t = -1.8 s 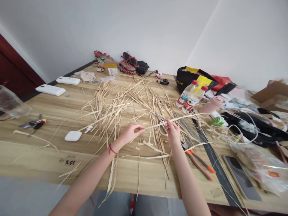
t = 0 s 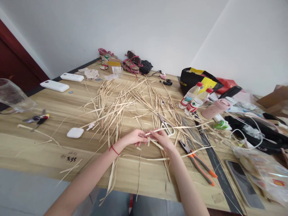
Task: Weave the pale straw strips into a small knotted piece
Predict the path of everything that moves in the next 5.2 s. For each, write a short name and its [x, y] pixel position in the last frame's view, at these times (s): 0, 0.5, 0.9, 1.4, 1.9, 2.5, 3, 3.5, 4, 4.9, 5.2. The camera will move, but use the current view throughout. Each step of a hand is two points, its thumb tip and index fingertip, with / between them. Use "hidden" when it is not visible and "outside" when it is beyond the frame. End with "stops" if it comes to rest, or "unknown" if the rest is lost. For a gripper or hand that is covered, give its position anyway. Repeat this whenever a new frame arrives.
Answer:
pale straw strips woven into a knot: [149, 135] [153, 135] [154, 142] [154, 143] [153, 143] [151, 143] [151, 142] [152, 143] [149, 142] [149, 140] [150, 139]
left hand: [150, 141]/[148, 141] [152, 135]/[152, 137] [152, 139]/[150, 138] [153, 140]/[150, 138] [152, 142]/[151, 138] [152, 143]/[151, 138] [151, 138]/[150, 138] [152, 140]/[150, 138] [152, 143]/[150, 138] [151, 140]/[151, 138] [150, 137]/[150, 135]
right hand: [152, 132]/[151, 133] [157, 132]/[158, 134] [160, 140]/[160, 142] [159, 141]/[160, 144] [156, 142]/[157, 145] [157, 145]/[156, 145] [155, 146]/[152, 146] [158, 146]/[154, 147] [151, 141]/[151, 142] [152, 139]/[152, 138] [151, 136]/[149, 145]

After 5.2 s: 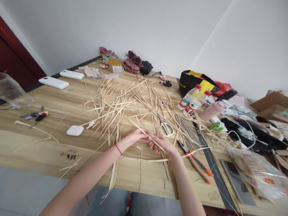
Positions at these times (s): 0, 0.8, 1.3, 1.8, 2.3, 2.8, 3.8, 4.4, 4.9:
pale straw strips woven into a knot: [150, 138] [148, 137] [146, 140] [147, 138] [161, 128] [164, 127] [148, 135] [148, 135] [149, 137]
left hand: [150, 137]/[150, 135] [148, 135]/[149, 132] [150, 132]/[147, 135] [135, 119]/[135, 121] [133, 122]/[134, 124] [135, 125]/[134, 129] [146, 125]/[149, 128] [149, 129]/[153, 131] [151, 138]/[153, 131]
right hand: [152, 136]/[150, 144] [150, 139]/[151, 141] [148, 142]/[149, 143] [149, 140]/[151, 142] [162, 130]/[163, 133] [165, 131]/[166, 134] [148, 138]/[150, 140] [149, 138]/[149, 140] [151, 135]/[149, 139]

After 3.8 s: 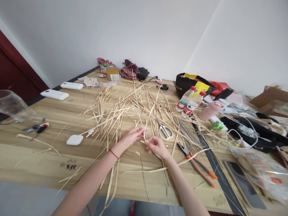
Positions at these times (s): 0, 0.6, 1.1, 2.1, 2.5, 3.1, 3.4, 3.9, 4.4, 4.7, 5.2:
pale straw strips woven into a knot: [146, 139] [146, 139] [148, 142] [148, 148] [148, 150] [148, 142] [147, 140] stops
left hand: [144, 130]/[147, 132] [147, 133]/[151, 135] [149, 143]/[151, 135] [149, 157]/[156, 146] [147, 159]/[156, 143] [148, 149]/[152, 132] [149, 146]/[150, 128] [148, 149]/[151, 130] [147, 150]/[151, 132] [147, 150]/[152, 132] [146, 149]/[150, 127]
right hand: [147, 143]/[148, 144] [147, 142]/[148, 144] [149, 140]/[148, 143] [161, 133]/[162, 129] [161, 131]/[161, 128] [163, 131]/[163, 130] [156, 135]/[157, 135] [169, 135]/[170, 132] [173, 130]/[171, 134] [170, 130]/[169, 133] [174, 128]/[170, 130]

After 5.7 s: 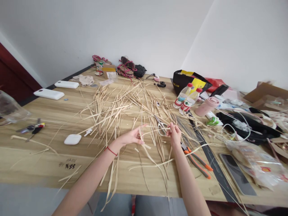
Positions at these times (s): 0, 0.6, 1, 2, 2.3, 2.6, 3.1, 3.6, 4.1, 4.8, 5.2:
pale straw strips woven into a knot: [142, 137] [142, 137] [142, 137] [142, 134] [141, 131] [139, 129] [139, 128] [140, 129] [142, 134] stops
left hand: [143, 145]/[146, 124] [144, 145]/[147, 126] [144, 145]/[147, 126] [145, 143]/[146, 124] [144, 139]/[145, 124] [142, 134]/[142, 122] [142, 134]/[141, 121] [143, 136]/[144, 123] [144, 141]/[146, 128] stops
right hand: [172, 125]/[172, 131] [175, 124]/[171, 128] [175, 124]/[172, 128] [174, 125]/[170, 128] [173, 125]/[170, 129] [170, 124]/[169, 130] [162, 129]/[165, 126] [156, 134]/[155, 130] [162, 132]/[157, 132] [171, 126]/[169, 128] [170, 126]/[168, 128]

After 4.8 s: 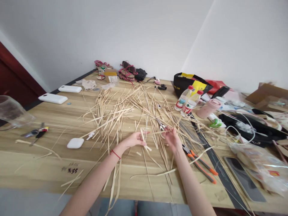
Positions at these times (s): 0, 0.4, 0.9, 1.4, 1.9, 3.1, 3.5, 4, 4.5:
pale straw strips woven into a knot: [144, 138] [144, 138] [143, 137] [145, 137] [147, 136] [150, 138] [149, 138] [151, 137] [153, 139]
left hand: [146, 146]/[149, 132] [146, 146]/[149, 132] [144, 144]/[149, 131] [146, 144]/[149, 131] [149, 143]/[151, 130] [151, 147]/[154, 133] [151, 146]/[153, 132] [151, 137]/[154, 135] [136, 123]/[139, 128]
right hand: [174, 129]/[171, 130] [173, 129]/[170, 130] [169, 133]/[170, 137] [156, 137]/[157, 139] [153, 137]/[160, 131] [151, 139]/[155, 139] [151, 138]/[154, 135] [154, 137]/[157, 134] [158, 134]/[161, 133]

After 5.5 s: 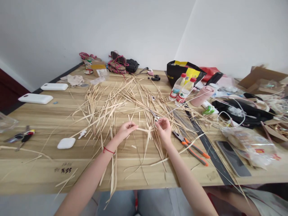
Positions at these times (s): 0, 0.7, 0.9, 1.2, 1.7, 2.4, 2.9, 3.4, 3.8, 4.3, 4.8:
pale straw strips woven into a knot: [149, 131] [145, 135] [144, 135] [142, 136] [140, 132] [139, 130] [141, 132] stops
left hand: [138, 127]/[136, 130] [139, 131]/[144, 129] [145, 136]/[146, 132] [145, 134]/[144, 135] [141, 130]/[143, 133] [140, 128]/[141, 127] [141, 130]/[140, 129] [144, 134]/[142, 131] [144, 135]/[143, 132] [145, 136]/[144, 132] [144, 134]/[143, 133]
right hand: [157, 123]/[160, 121] [151, 126]/[152, 125] [150, 127]/[151, 124] [155, 126]/[157, 123] [153, 128]/[150, 119] [152, 128]/[147, 126] [162, 121]/[163, 116] [154, 126]/[154, 124] [155, 124]/[154, 123] [148, 134]/[147, 125] [148, 131]/[148, 130]

